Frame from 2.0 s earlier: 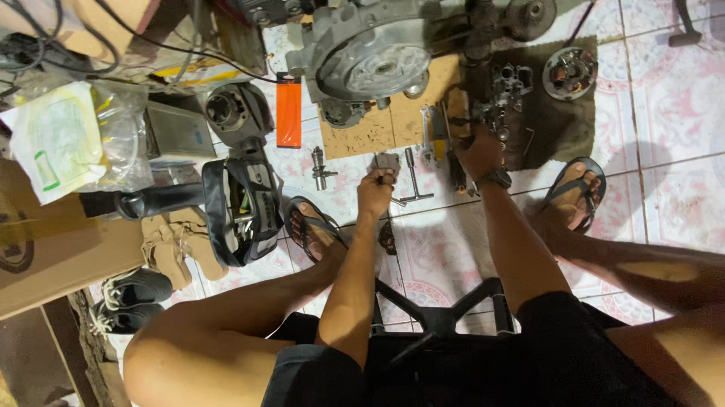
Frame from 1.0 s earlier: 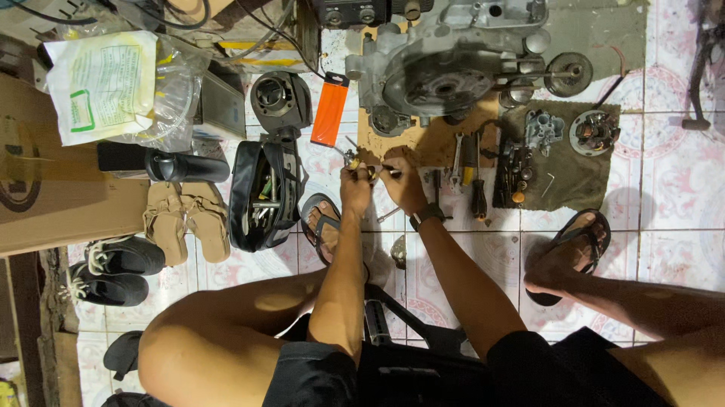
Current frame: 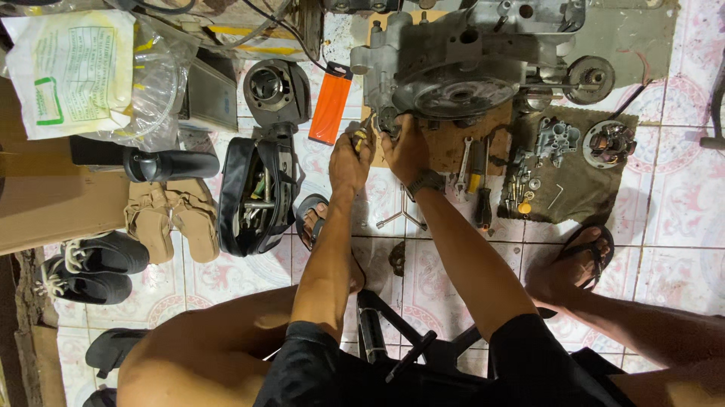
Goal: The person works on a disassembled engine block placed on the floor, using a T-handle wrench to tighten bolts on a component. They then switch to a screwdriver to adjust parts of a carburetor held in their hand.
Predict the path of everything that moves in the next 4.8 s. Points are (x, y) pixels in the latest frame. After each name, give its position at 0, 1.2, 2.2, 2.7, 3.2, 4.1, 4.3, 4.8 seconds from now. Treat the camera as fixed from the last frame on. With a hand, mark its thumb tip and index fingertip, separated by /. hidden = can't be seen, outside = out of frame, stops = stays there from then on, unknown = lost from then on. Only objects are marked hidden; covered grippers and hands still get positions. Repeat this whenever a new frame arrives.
left hand: (363, 142)/(354, 144) (369, 139)/(358, 144) (366, 143)/(351, 142) (349, 131)/(343, 145) (353, 145)/(358, 154) (351, 150)/(360, 161) (348, 151)/(368, 167) (345, 151)/(367, 166)
right hand: (383, 135)/(395, 122) (383, 134)/(396, 123) (385, 151)/(386, 160) (367, 139)/(361, 136) (364, 135)/(359, 142) (356, 136)/(357, 148) (354, 132)/(353, 144) (358, 139)/(356, 148)

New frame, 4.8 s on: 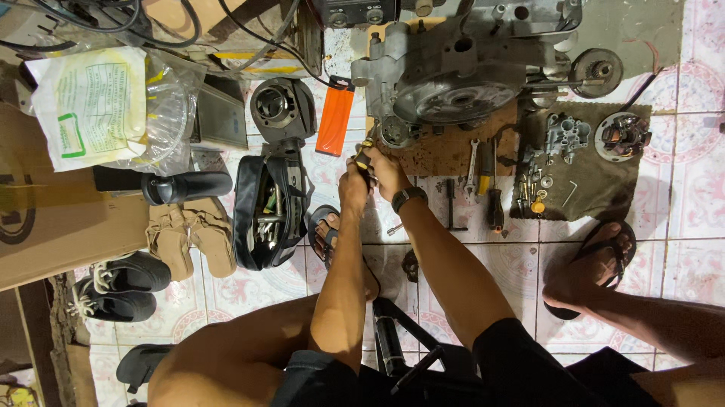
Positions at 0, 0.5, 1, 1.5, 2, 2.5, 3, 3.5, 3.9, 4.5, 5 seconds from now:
left hand: (349, 162)/(372, 176) (348, 162)/(371, 175) (351, 162)/(373, 175) (354, 163)/(374, 174) (356, 163)/(375, 173) (357, 164)/(375, 172) (355, 163)/(370, 169) (342, 158)/(358, 174) (364, 131)/(364, 135) (374, 125)/(372, 126) (373, 125)/(371, 130)

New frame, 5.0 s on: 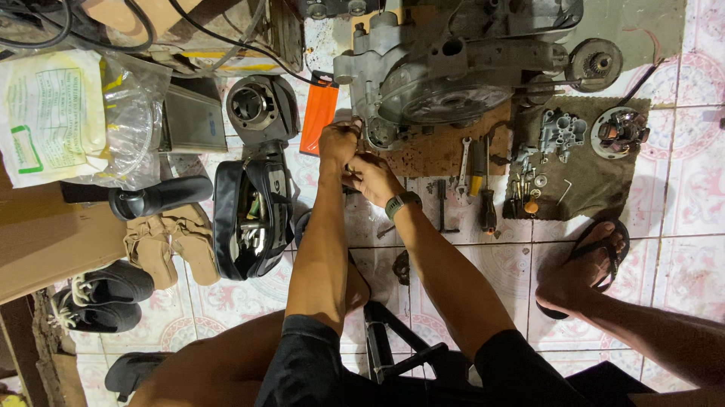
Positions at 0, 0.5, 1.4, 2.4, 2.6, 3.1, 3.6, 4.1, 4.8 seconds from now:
yellow and black screwdriver: (352, 164) (352, 166) (354, 167) (454, 228) (509, 231) (557, 226) (582, 222) (525, 207) (459, 204)
left hand: (359, 123)/(358, 128) (361, 123)/(359, 130) (360, 121)/(361, 131) (438, 191)/(438, 192) (483, 193)/(477, 191) (543, 211)/(533, 207) (539, 201)/(523, 205) (476, 190)/(471, 188) (426, 207)/(421, 208)
right hand: (342, 157)/(343, 155) (342, 152)/(345, 154) (349, 155)/(348, 155) (458, 225)/(450, 222) (515, 224)/(509, 219) (567, 216)/(554, 224) (578, 217)/(563, 220) (521, 215)/(522, 209) (451, 213)/(472, 197)

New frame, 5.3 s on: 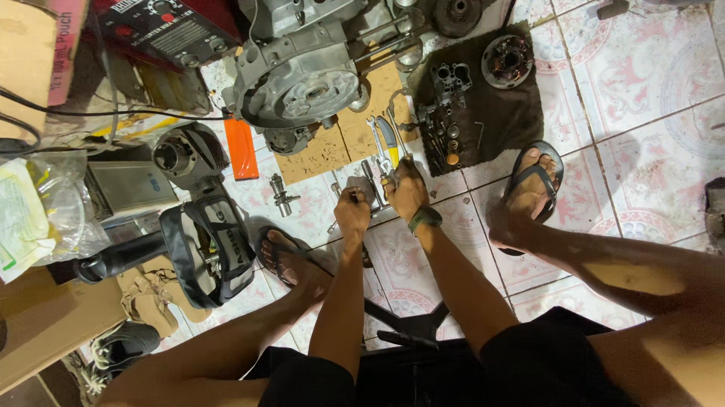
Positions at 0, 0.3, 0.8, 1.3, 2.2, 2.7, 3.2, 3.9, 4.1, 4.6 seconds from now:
yellow and black screwdriver: (386, 183) (387, 186) (399, 182) (461, 139) (536, 104) (491, 157) hidden hidden (245, 393) (423, 253)
grey metal carburetor body: (450, 81) (450, 81) (450, 81) (451, 84) (462, 91) (379, 159) (229, 221) (153, 245) (228, 227) (281, 205)
left hand: (359, 190)/(359, 193) (359, 196)/(360, 197) (403, 128)/(397, 131) (453, 101)/(443, 62) (481, 111)/(452, 77) (417, 215)/(351, 122) (107, 366)/(103, 233) outside outside/(162, 222) (128, 245)/(264, 172)
right hand: (390, 184)/(399, 167) (409, 175)/(410, 172) (392, 190)/(395, 176) (455, 148)/(458, 140) (526, 118)/(528, 104) (480, 188)/(490, 102) unknown

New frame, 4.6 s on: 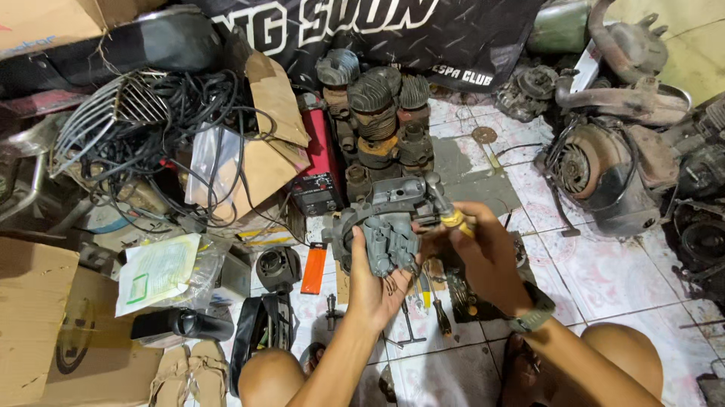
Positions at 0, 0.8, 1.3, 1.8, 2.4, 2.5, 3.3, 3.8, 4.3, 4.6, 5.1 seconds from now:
yellow and black screwdriver: (453, 218) (426, 223) (427, 231) (415, 241) (412, 261) (412, 261) (414, 272) (410, 280) (413, 280) (411, 281) (407, 268)
grey metal carburetor body: (390, 244) (376, 243) (366, 236) (368, 245) (357, 248) (357, 248) (348, 247) stops
left hand: (354, 227)/(396, 221) (340, 233)/(374, 227) (336, 223)/(369, 213) (340, 234)/(366, 227) (329, 236)/(362, 224) (329, 238)/(362, 226) (317, 240)/(346, 219) stops
right hand: (445, 231)/(438, 208) (433, 233)/(426, 213) (431, 241)/(421, 221) (430, 248)/(411, 235) (427, 264)/(416, 252) (426, 264)/(414, 251) (416, 270)/(403, 263) (412, 273)/(396, 271) (415, 271)/(399, 265) (412, 274)/(395, 272) (415, 272)/(402, 260)

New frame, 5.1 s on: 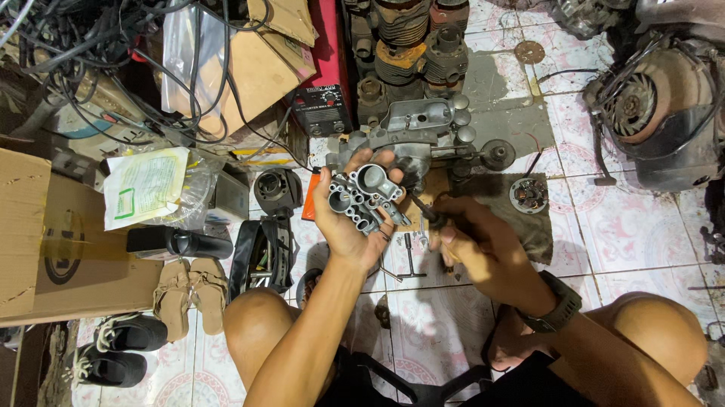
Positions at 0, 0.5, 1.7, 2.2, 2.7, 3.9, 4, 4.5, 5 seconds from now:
yellow and black screwdriver: (438, 225) (448, 218) (447, 223) (457, 228) (465, 223) (480, 222) (476, 221) (460, 216) (455, 208)
grey metal carburetor body: (365, 198) (368, 199) (390, 205) (397, 210) (405, 215) (419, 223) (418, 221) (413, 221) (409, 222)
left hand: (324, 171)/(368, 154) (330, 173)/(374, 155) (363, 174)/(396, 164) (372, 176)/(406, 174) (381, 181)/(416, 180) (400, 184)/(431, 190) (399, 186)/(431, 191) (398, 187)/(426, 196) (392, 187)/(413, 199)
right hand: (449, 232)/(433, 213) (442, 232)/(439, 196) (439, 224)/(440, 215) (434, 237)/(452, 207) (441, 232)/(452, 206) (460, 224)/(472, 205) (451, 234)/(468, 209) (446, 237)/(455, 205) (443, 221)/(448, 190)

